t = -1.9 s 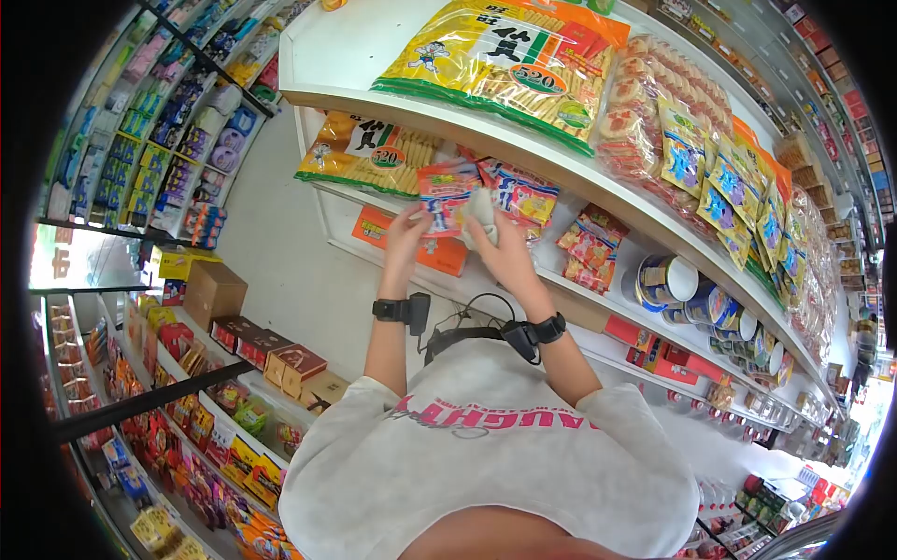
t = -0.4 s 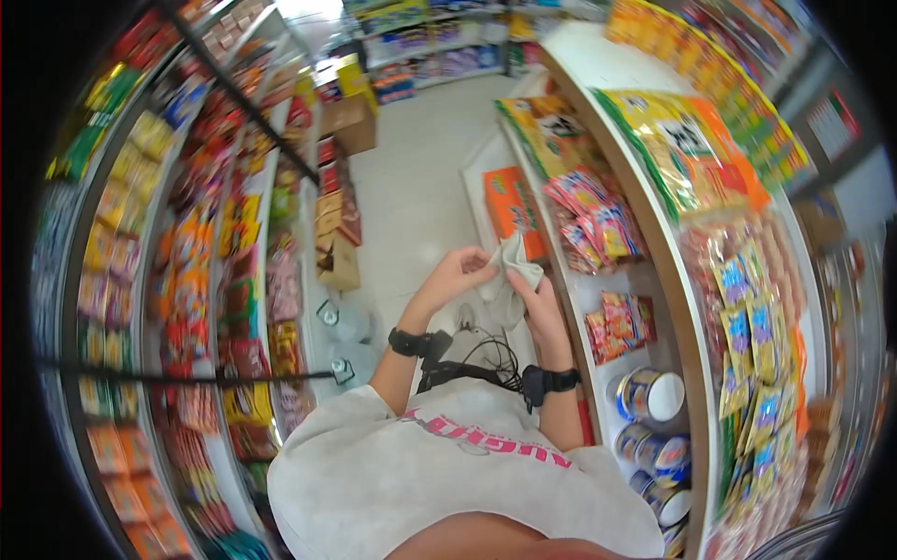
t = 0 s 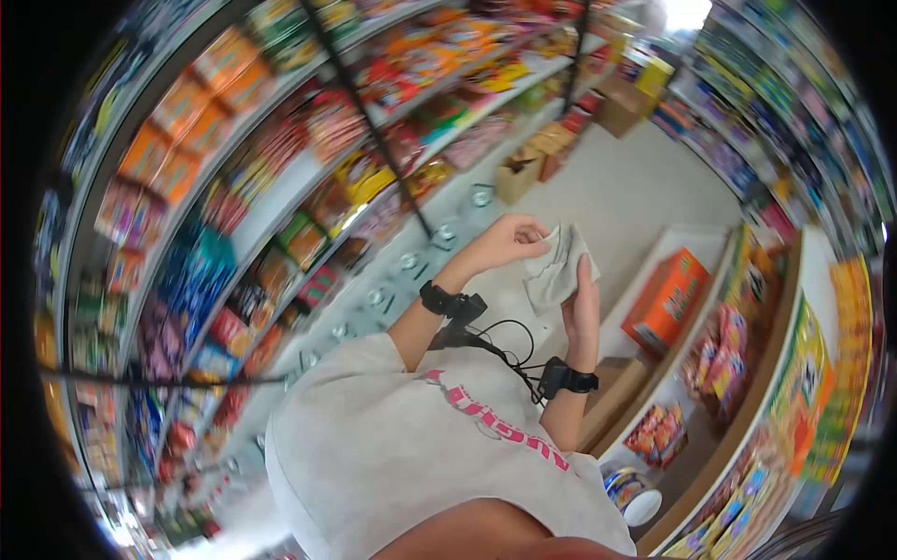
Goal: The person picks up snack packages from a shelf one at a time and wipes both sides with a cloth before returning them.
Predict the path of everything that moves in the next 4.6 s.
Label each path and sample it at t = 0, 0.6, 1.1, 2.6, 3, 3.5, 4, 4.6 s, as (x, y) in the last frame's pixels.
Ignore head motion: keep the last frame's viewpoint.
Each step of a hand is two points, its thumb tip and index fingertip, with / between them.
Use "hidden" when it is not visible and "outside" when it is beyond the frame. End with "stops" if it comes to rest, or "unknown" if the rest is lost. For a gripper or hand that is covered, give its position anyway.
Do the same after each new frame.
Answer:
grey cleaning cloth: (561, 266) (303, 241) (242, 185) (270, 238) (293, 202) (327, 270) (322, 297) (286, 295)
yellow pony snack packet: hidden hidden hidden (244, 242) (255, 239) (316, 243) (334, 252) (328, 293)
left hand: (543, 251)/(545, 240) (254, 220)/(258, 217) (212, 205)/(204, 204) (233, 232)/(247, 227) (242, 230)/(259, 221) (302, 246)/(329, 232) (293, 271)/(338, 252) (266, 277)/(306, 251)
right hand: (584, 257)/(568, 248) (307, 230)/(311, 235) (236, 172)/(241, 172) (261, 246)/(267, 240) (285, 221)/(294, 204) (332, 299)/(333, 259) (324, 325)/(317, 280) (284, 312)/(280, 280)

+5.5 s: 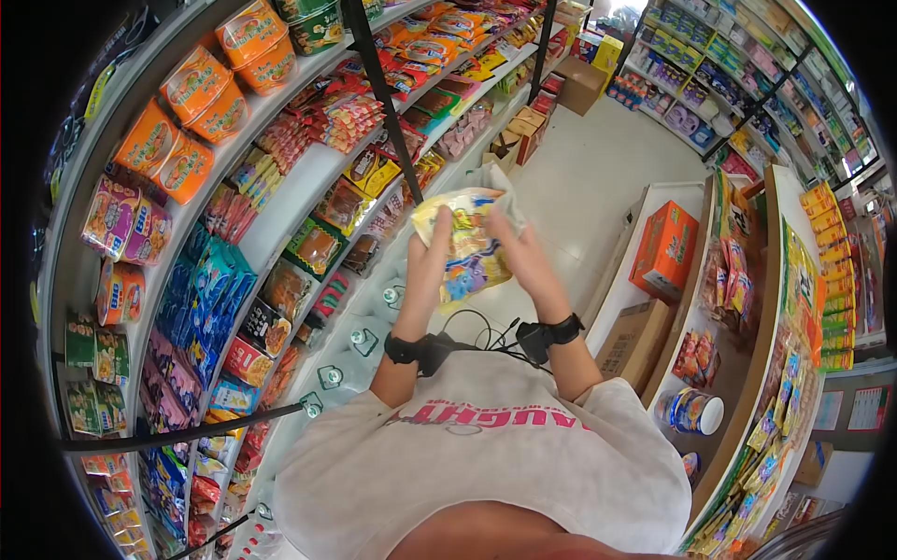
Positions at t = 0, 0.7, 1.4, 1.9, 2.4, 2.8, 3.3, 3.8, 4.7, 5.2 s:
grey cleaning cloth: (496, 189) (511, 223) (443, 286) (497, 246) (510, 251) (480, 282) (481, 287) (472, 301) (466, 230) (485, 231)
yellow pony snack packet: (467, 242) (470, 205) (427, 229) (435, 235) (422, 229) (422, 229) (427, 229) (428, 224) (451, 251) (456, 257)
left hand: (442, 210)/(453, 210) (452, 224)/(425, 199) (399, 223)/(423, 212) (417, 223)/(422, 211) (408, 235)/(407, 218) (411, 234)/(409, 217) (425, 242)/(416, 220) (434, 238)/(421, 217) (441, 224)/(454, 211) (461, 253)/(469, 257)
right hand: (494, 214)/(488, 199) (486, 231)/(498, 221) (463, 301)/(442, 271) (482, 259)/(481, 235) (512, 236)/(504, 221) (516, 251)/(476, 240) (478, 267)/(470, 245) (466, 278)/(460, 257) (460, 257)/(466, 211) (469, 228)/(473, 214)

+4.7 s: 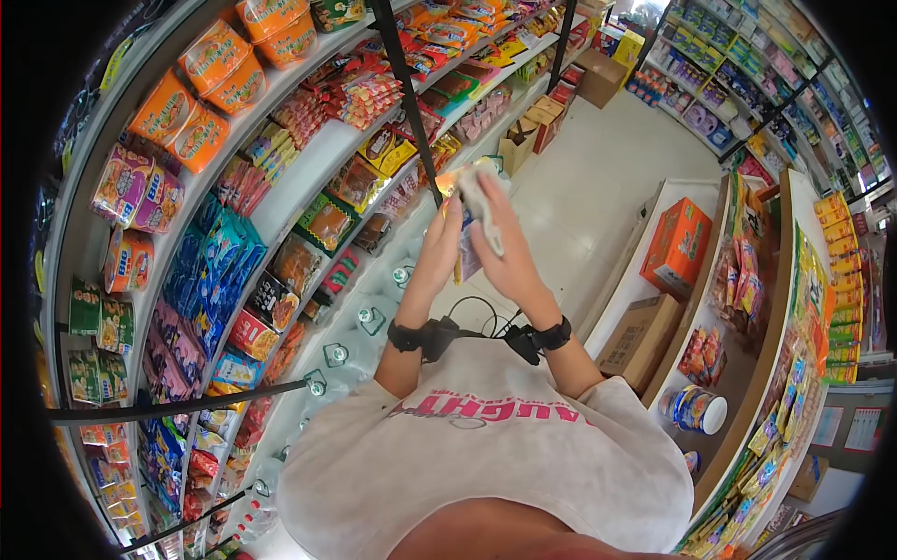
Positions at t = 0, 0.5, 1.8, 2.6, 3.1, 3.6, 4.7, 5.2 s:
grey cleaning cloth: (481, 203) (500, 207) (439, 232) (596, 232) (640, 237) (639, 205) (721, 245) (782, 345)
yellow pony snack packet: (464, 224) (467, 232) (380, 243) (577, 198) (622, 207) (617, 154) (739, 204) (814, 330)
left hand: (456, 196)/(470, 185) (475, 227)/(482, 232) (358, 225)/(390, 219) (544, 205)/(538, 196) (583, 181)/(602, 185) (583, 120)/(607, 135) (704, 193)/(701, 182) (798, 310)/(801, 303)
right hand: (473, 229)/(482, 184) (483, 203)/(488, 190) (436, 192)/(421, 203) (584, 229)/(591, 209) (621, 262)/(631, 232) (634, 185)/(628, 188) (726, 227)/(722, 228) (794, 343)/(794, 346)

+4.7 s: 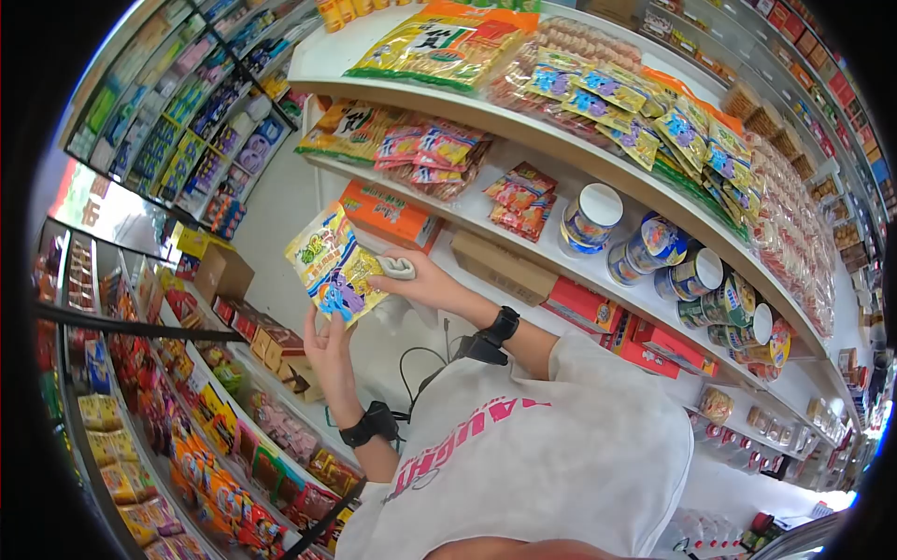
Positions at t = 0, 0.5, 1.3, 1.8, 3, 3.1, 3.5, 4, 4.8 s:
grey cleaning cloth: (399, 284) (531, 152) (396, 272) (361, 471) outside outside outside outside outside
yellow pony snack packet: (336, 266) (509, 85) (496, 77) hidden hidden hidden hidden hidden hidden
left hand: (335, 314)/(319, 300) (477, 117)/(462, 100) (358, 316)/(353, 298) (339, 479)/(340, 480) outside outside outside outside outside
right hand: (374, 283)/(374, 277) (530, 129)/(529, 119) (391, 255)/(385, 252) (343, 473)/(340, 467) outside outside outside outside outside

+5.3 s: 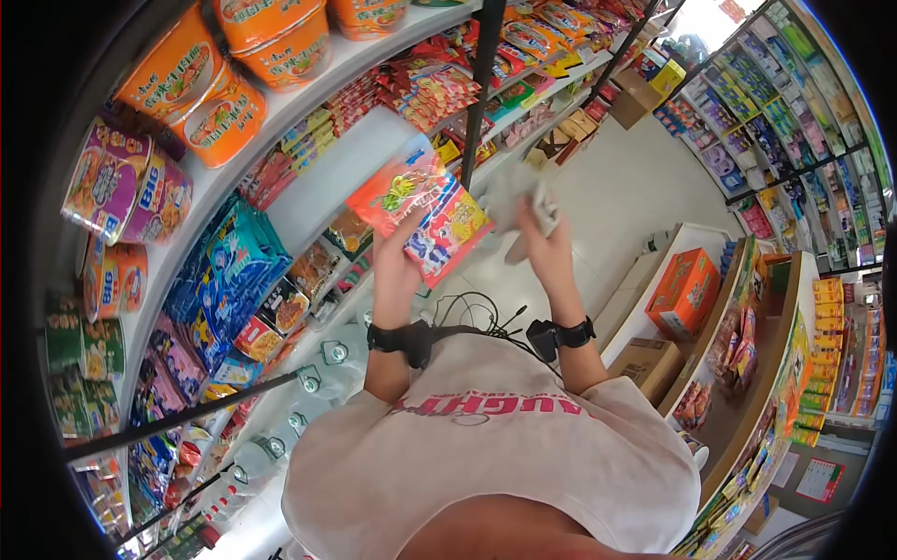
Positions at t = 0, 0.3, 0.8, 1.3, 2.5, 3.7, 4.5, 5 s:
grey cleaning cloth: (524, 203) (565, 253) (610, 320) (515, 339) (519, 356) (586, 325) (599, 329) (605, 345)
red-pink pony snack packet: (421, 210) (547, 223) (588, 332) (481, 285) (483, 315) (535, 352) (539, 299) (531, 299)
left hand: (414, 210)/(408, 189) (522, 237)/(539, 228) (597, 301)/(592, 292) (449, 302)/(477, 281) (458, 317)/(470, 272) (522, 322)/(538, 303) (538, 322)/(526, 288) (515, 314)/(508, 285)
right hand: (518, 204)/(522, 190) (558, 278)/(572, 231) (612, 319)/(596, 304) (509, 366)/(502, 328) (503, 382)/(506, 335) (573, 327)/(576, 297) (591, 313)/(578, 297) (589, 331)/(581, 321)

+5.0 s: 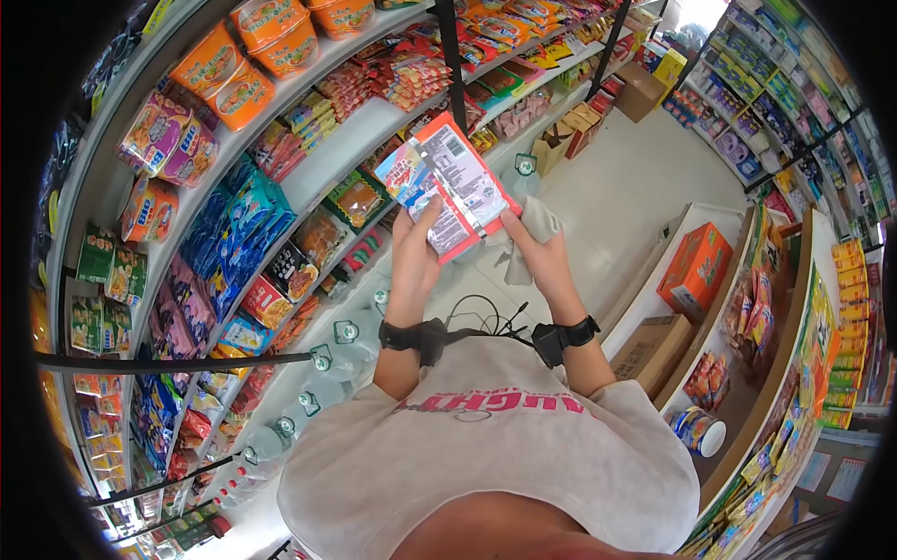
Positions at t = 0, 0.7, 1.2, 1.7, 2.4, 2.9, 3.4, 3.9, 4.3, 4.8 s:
grey cleaning cloth: (533, 235) (539, 245) (539, 213) (483, 221) (485, 228) (441, 293) (582, 270) (681, 335) (727, 451) (726, 516)
red-pink pony snack packet: (448, 188) (467, 198) (493, 182) (432, 201) (387, 224) (413, 234) (549, 219) (657, 357) (726, 383) (756, 473)
left hand: (433, 200)/(434, 184) (448, 205)/(451, 193) (465, 217)/(466, 206) (414, 206)/(442, 193) (373, 235)/(375, 220) (400, 242)/(399, 229) (509, 245)/(507, 229) (658, 333)/(654, 329) (736, 359)/(740, 352) (748, 486)/(759, 478)
right hand: (508, 215)/(505, 212) (528, 218)/(520, 205) (520, 221)/(526, 198) (468, 234)/(483, 196) (498, 211)/(488, 200) (430, 250)/(427, 238) (580, 245)/(572, 235) (677, 342)/(686, 334) (733, 452)/(735, 437) (730, 505)/(733, 510)

